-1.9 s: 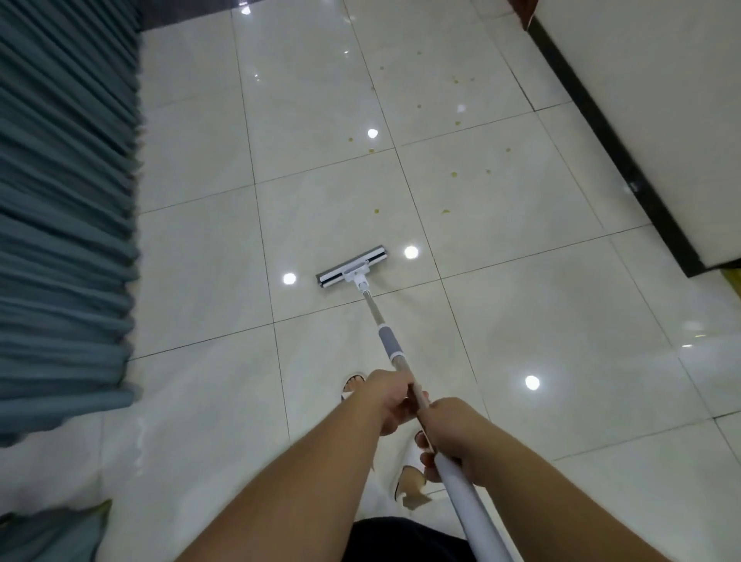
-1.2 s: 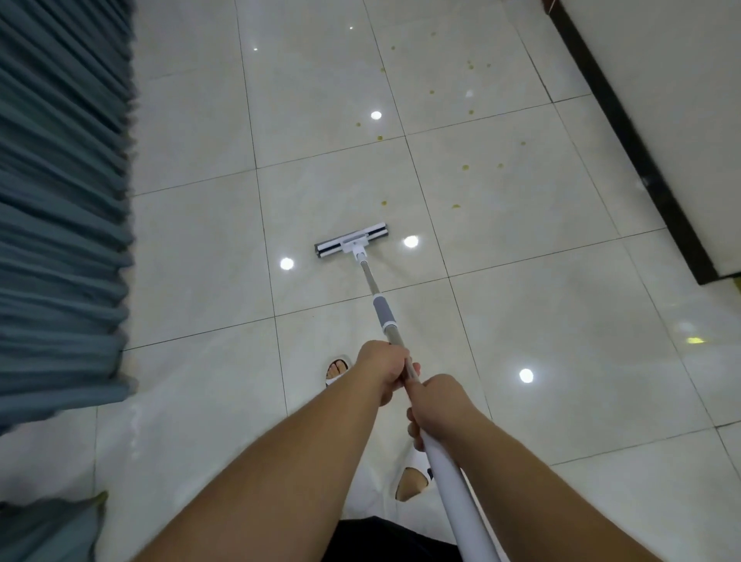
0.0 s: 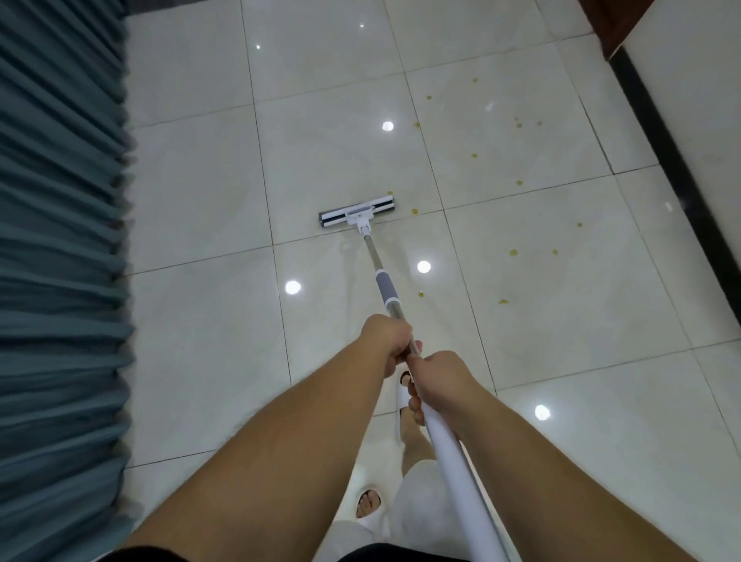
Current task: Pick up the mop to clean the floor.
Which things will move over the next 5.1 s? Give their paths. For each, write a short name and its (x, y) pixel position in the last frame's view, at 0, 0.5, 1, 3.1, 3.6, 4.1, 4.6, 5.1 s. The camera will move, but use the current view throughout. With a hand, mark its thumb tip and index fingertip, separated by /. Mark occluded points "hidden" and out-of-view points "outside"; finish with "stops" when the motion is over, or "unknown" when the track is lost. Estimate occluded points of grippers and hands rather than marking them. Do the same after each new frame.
white and grey sponge mop: (386, 285) (367, 169) (319, 58) outside outside outside outside outside
left hand: (405, 330)/(409, 333) (382, 216)/(385, 217) (338, 103)/(341, 110) unknown
right hand: (412, 349)/(409, 376) (390, 217)/(386, 236) (331, 85)/(329, 101) outside outside outside outside outside

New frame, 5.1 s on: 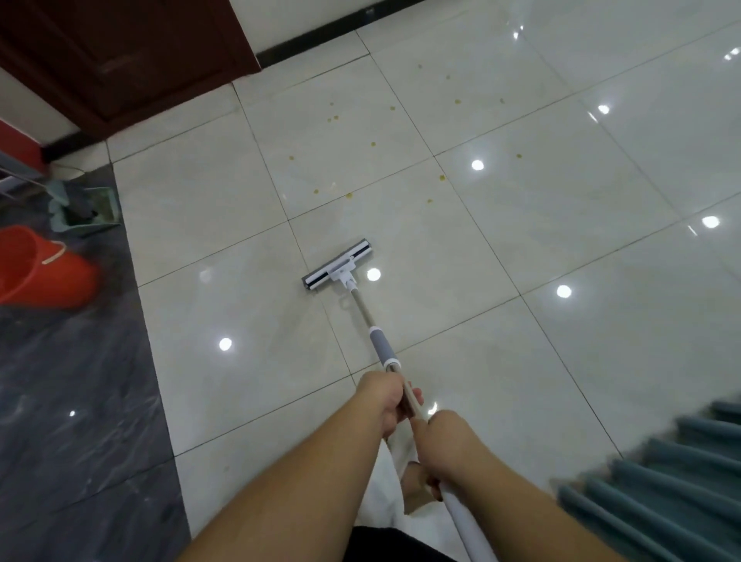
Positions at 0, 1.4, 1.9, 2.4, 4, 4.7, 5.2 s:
white and grey sponge mop: (382, 345) (272, 110) (246, 24) outside (355, 66) (433, 233) (527, 284)
left hand: (401, 380)/(411, 385) (286, 137)/(294, 148) unknown
right hand: (419, 422)/(424, 450) (285, 137)/(282, 145) (262, 61)/(258, 54) (229, 7)/(225, 4) (393, 85)/(398, 99) (483, 282)/(494, 304) (581, 352)/(592, 363)

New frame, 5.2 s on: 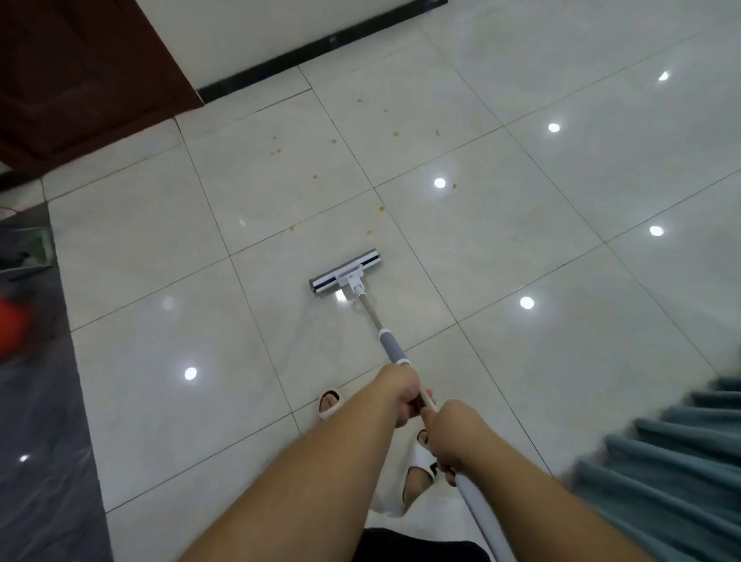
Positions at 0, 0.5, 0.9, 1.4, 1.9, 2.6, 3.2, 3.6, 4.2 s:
white and grey sponge mop: (393, 346) (401, 334) (365, 277) (301, 185) (283, 116) (243, 37) (234, 24) (246, 14) (334, 44)
left hand: (409, 378)/(415, 381) (418, 370)/(424, 368) (381, 311)/(385, 310) (316, 214)/(321, 218) (296, 145)/(302, 151) (257, 63)/(263, 70) (249, 49)/(254, 57) (265, 40)/(271, 50) (355, 77)/(360, 82)
right hand: (430, 419)/(432, 433) (447, 401)/(457, 431) (399, 329)/(408, 352) (319, 217)/(322, 234) (297, 133)/(302, 156) (255, 50)/(256, 56) (246, 36)/(241, 38) (261, 22)/(260, 22) (372, 60)/(373, 57)

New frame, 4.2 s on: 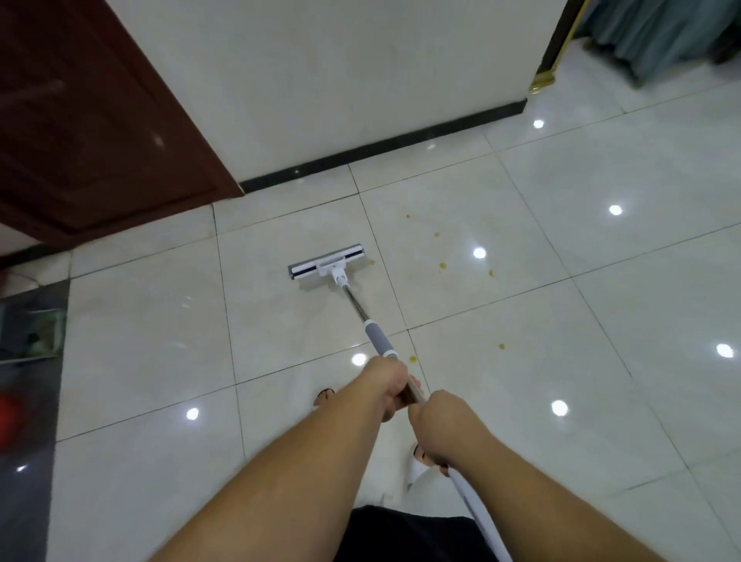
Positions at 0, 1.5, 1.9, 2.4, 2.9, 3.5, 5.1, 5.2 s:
white and grey sponge mop: (379, 340) outside outside outside (473, 470) (426, 285) (437, 177) (457, 209)
left hand: (401, 370)/(406, 374) outside outside outside (490, 515)/(493, 511) (436, 313)/(444, 317) unknown
right hand: (426, 415)/(428, 428) outside outside outside outside (446, 334)/(447, 348) (475, 220)/(481, 221) (509, 241)/(515, 243)

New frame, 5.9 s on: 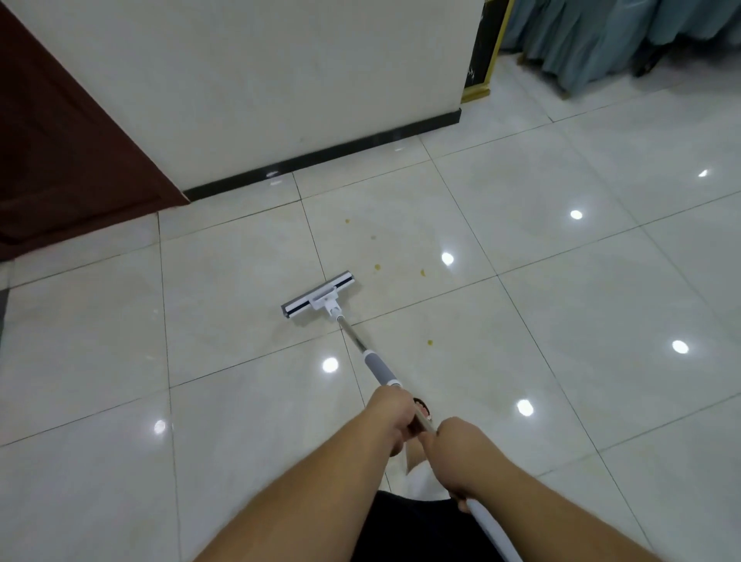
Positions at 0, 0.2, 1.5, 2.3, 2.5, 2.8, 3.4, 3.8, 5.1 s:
white and grey sponge mop: (380, 369) (374, 433) outside (482, 448) (465, 408) (469, 375) (414, 253) (364, 182) (451, 216)
left hand: (410, 397)/(417, 404) (410, 464)/(412, 478) outside (502, 487)/(507, 485) (487, 444)/(491, 445) (498, 414)/(504, 414) (423, 277)/(430, 286) (373, 214)/(380, 205) (468, 241)/(467, 247)
right hand: (431, 437)/(439, 450) (424, 527)/(427, 527) outside (531, 532)/outside (513, 483)/(528, 512) (519, 438)/(534, 469) (439, 291)/(443, 294) (379, 212)/(380, 220) (490, 245)/(506, 258)

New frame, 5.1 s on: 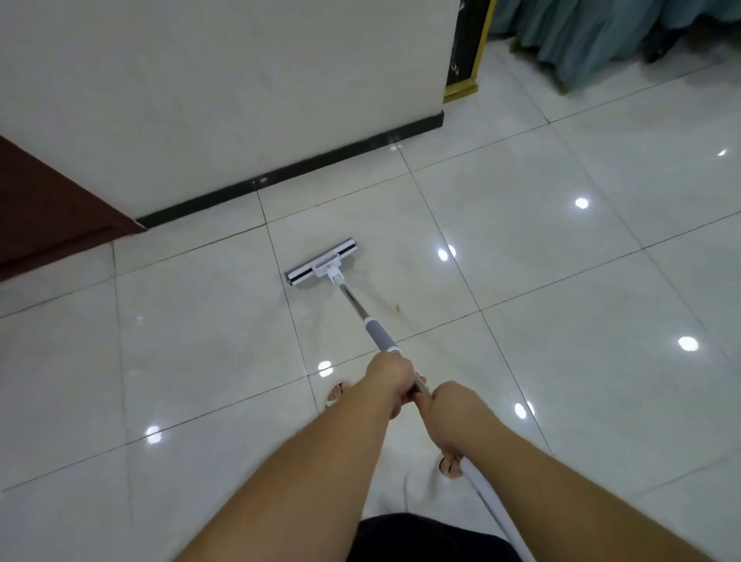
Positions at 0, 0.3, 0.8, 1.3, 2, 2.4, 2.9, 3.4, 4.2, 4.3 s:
white and grey sponge mop: (380, 336) (442, 433) outside outside outside outside (497, 489) (457, 362) (399, 199) (393, 189)
left hand: (404, 365)/(406, 366) (467, 468)/(468, 464) outside outside outside outside (512, 530)/(518, 525) (472, 392)/(479, 397) (410, 231)/(417, 234) (406, 218)/(412, 223)
right hand: (422, 392)/(438, 418) (515, 541)/(525, 559) outside outside outside outside outside (499, 425)/(505, 446) (424, 234)/(424, 240) (418, 223)/(420, 229)

